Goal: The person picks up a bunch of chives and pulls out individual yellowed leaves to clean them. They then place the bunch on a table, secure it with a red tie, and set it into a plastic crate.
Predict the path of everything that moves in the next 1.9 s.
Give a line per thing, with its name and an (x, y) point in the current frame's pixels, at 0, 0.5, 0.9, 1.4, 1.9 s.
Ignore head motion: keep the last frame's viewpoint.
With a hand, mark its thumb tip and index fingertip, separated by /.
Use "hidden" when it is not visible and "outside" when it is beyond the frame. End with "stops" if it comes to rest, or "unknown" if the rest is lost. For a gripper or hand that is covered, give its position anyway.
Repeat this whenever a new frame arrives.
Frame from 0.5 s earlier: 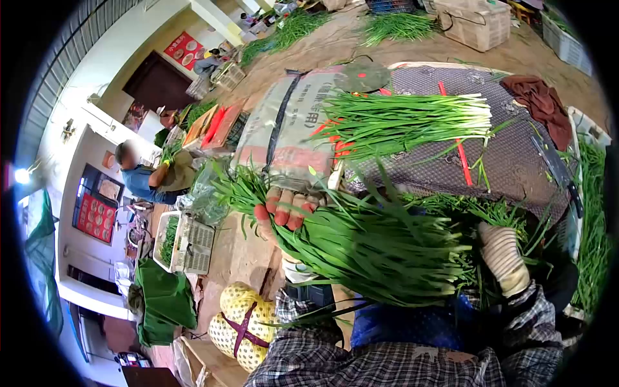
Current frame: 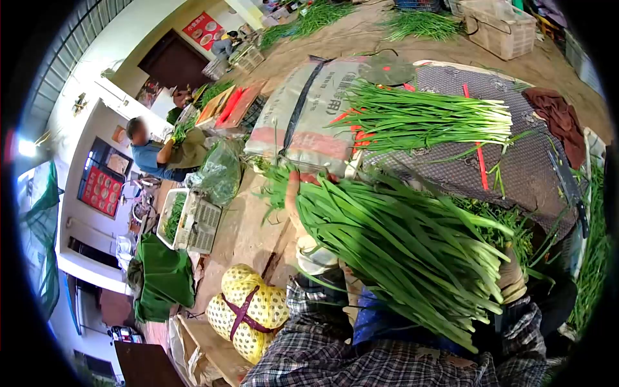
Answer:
large bunch of green chives: (387, 247) (399, 240) (399, 235) hidden hidden
left hand: (294, 173)/(305, 174) (300, 204)/(320, 204) (303, 209)/(321, 209) unknown
right hand: (509, 241)/(481, 239) (483, 242)/(480, 226) (504, 265)/(511, 242) (531, 265)/(538, 258) (496, 204)/(497, 202)

